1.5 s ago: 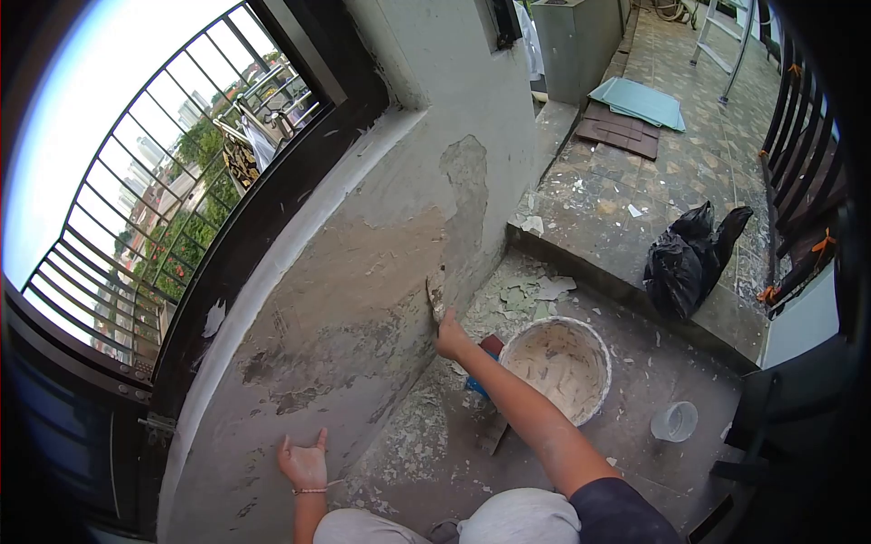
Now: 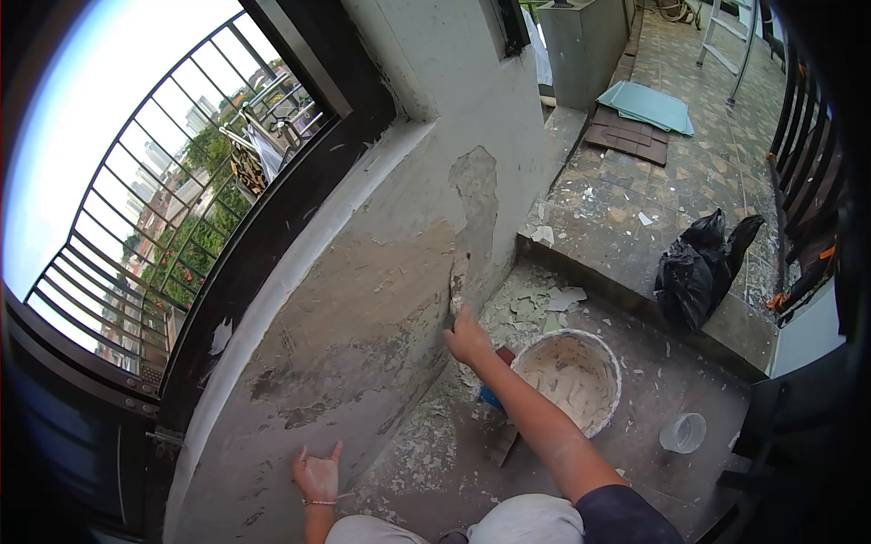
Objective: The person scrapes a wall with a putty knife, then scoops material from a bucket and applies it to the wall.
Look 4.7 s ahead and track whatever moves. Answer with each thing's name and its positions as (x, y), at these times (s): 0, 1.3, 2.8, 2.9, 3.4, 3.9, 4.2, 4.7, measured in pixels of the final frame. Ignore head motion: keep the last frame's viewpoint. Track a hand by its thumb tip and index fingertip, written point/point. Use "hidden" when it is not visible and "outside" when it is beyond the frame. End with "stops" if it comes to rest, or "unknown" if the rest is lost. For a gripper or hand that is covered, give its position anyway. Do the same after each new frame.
putty knife with dark handle: (456, 295) (477, 304) (462, 347) (473, 332) (471, 279) (490, 273) (522, 265) (448, 322)
right hand: (450, 332)/(474, 304) (460, 333)/(483, 310) (449, 378)/(463, 361) (453, 364)/(467, 352) (494, 275)/(496, 269) (514, 278)/(517, 273) (500, 291)/(511, 288) (439, 364)/(459, 350)

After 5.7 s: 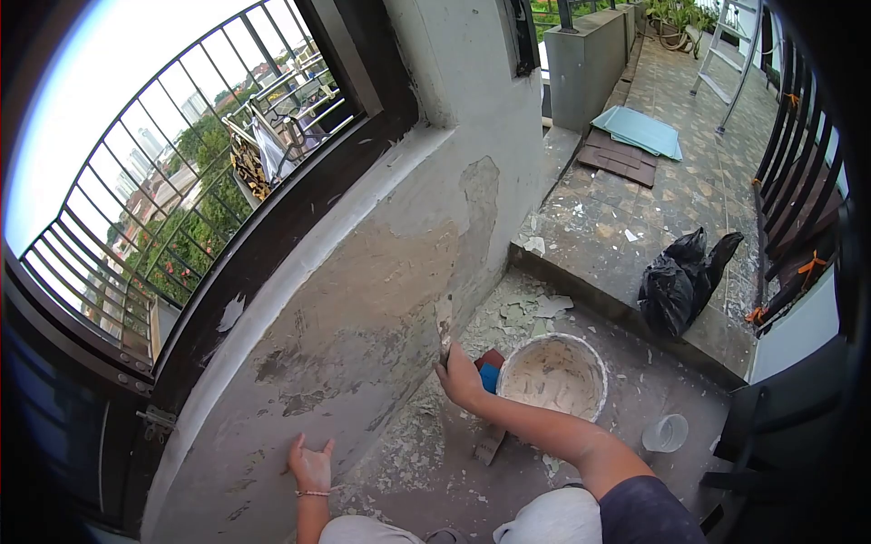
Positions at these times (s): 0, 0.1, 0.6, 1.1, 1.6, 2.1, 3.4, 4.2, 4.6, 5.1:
putty knife with dark handle: (444, 328) (439, 300) (462, 366) (445, 291) (453, 311) (443, 368) (457, 341) (446, 345) (440, 284) (453, 299)
left hand: (297, 436)/(301, 425) (297, 436)/(301, 425) (298, 436)/(302, 425) (298, 436)/(301, 426) (299, 436)/(303, 424) (315, 435)/(314, 427) (287, 442)/(299, 435) (286, 448)/(295, 450) stops
right hand: (438, 365)/(451, 353) (431, 336)/(446, 324) (457, 390)/(472, 379) (439, 327)/(455, 311) (446, 348)/(461, 331) (450, 404)/(460, 389) (445, 380)/(463, 361) (445, 385)/(461, 367) (433, 328)/(450, 309) (444, 352)/(467, 327)

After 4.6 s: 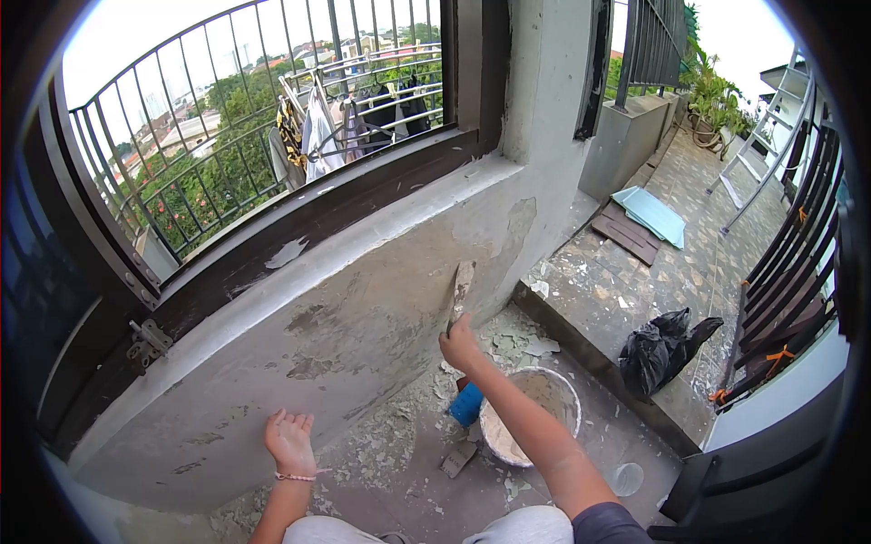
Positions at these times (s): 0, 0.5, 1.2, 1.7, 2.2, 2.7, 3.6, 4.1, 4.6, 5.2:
putty knife with dark handle: (460, 295) (471, 311) (423, 365) (435, 294) (442, 315) (397, 344) (368, 387) (455, 276) (394, 395) (476, 290)
right hand: (443, 333)/(462, 321) (451, 357)/(475, 340) (420, 410)/(437, 393) (417, 350)/(440, 331) (419, 372)/(445, 356) (382, 399)/(407, 380) (369, 442)/(389, 421) (427, 330)/(453, 314) (397, 441)/(412, 423) (458, 329)/(482, 311)

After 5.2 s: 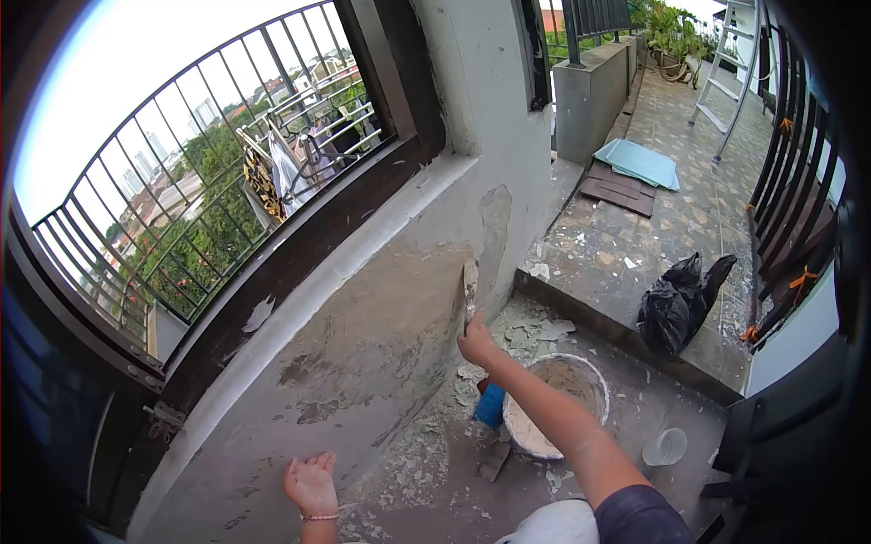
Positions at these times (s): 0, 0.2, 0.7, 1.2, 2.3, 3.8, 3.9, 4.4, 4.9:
putty knife with dark handle: (470, 292) (448, 332) (470, 304) (441, 380) (437, 357) (435, 381) (432, 359) (422, 394) (410, 351)
right hand: (460, 336)/(481, 312) (435, 372)/(454, 351) (457, 347)/(483, 320) (448, 421)/(461, 392) (434, 395)/(448, 373) (444, 415)/(449, 398) (440, 395)/(445, 377) (440, 425)/(447, 406) (419, 385)/(426, 367)

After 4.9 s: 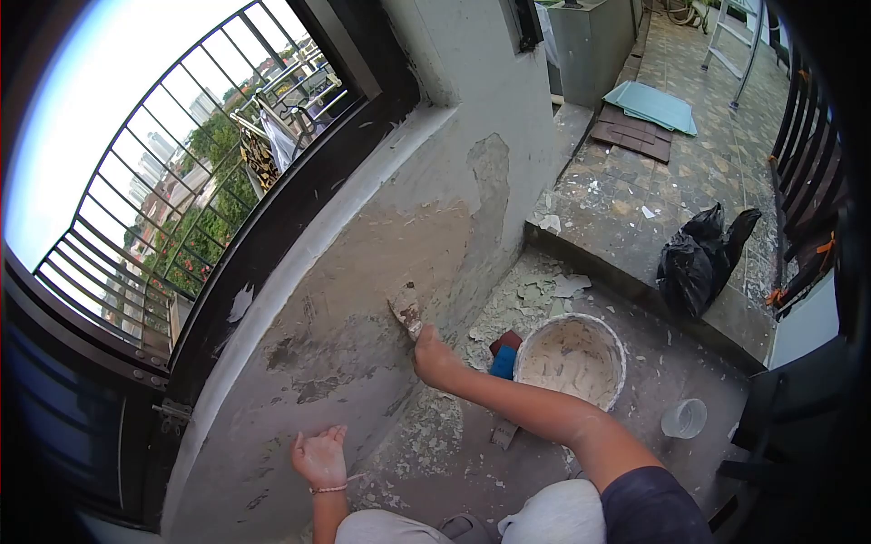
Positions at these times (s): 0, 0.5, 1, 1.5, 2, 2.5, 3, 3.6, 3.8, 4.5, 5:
putty knife with dark handle: (411, 318) (443, 335) (436, 349) (434, 293) (464, 352) (478, 336) (500, 325) (497, 334) (510, 337) (598, 388) (674, 429)
left hand: (295, 433)/(314, 423) (294, 433)/(313, 421) (295, 432)/(314, 418) (297, 430)/(316, 420) (303, 431)/(321, 423) (319, 434)/(320, 423) (207, 431)/(184, 409) (207, 340)/(184, 330) (206, 343)/(182, 332) (208, 355)/(183, 329) (199, 486)/(141, 423)
right hand: (422, 354)/(429, 334) (449, 371)/(455, 350) (454, 379)/(460, 358) (440, 329)/(453, 303) (475, 385)/(479, 369) (467, 365)/(477, 358) (486, 338)/(495, 334) (486, 356)/(500, 352) (497, 354)/(510, 349) (585, 414)/(592, 404) (649, 454)/(643, 446)

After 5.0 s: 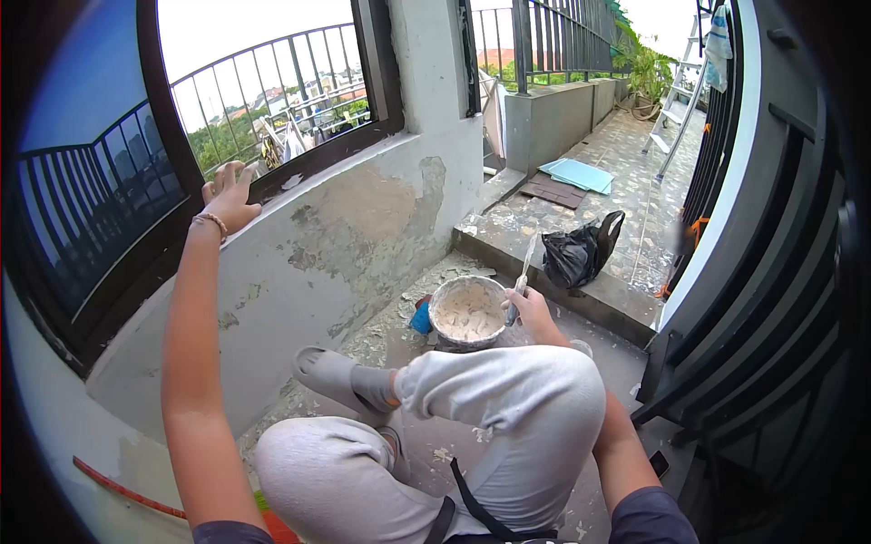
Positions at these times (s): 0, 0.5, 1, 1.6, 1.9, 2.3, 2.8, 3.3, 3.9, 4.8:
putty knife with dark handle: (523, 276) (537, 274) (470, 275) (462, 289) (456, 298) (446, 290) (450, 275) (418, 279) (428, 276) (440, 277)
left hand: (251, 213)/(252, 167) (237, 293)/(243, 231) (332, 333)/(333, 313) (412, 322)/(414, 312) (418, 319)/(422, 309) (415, 317)/(420, 311) (406, 307)/(418, 309) stops
right hand: (508, 291)/(508, 298) (537, 285)/(539, 288) (472, 276)/(478, 283) (465, 285)/(471, 295) (455, 296)/(462, 302) (449, 290)/(452, 293) (450, 276)/(455, 271) (417, 286)/(420, 277) (427, 281)/(430, 273) (435, 278)/(437, 269)

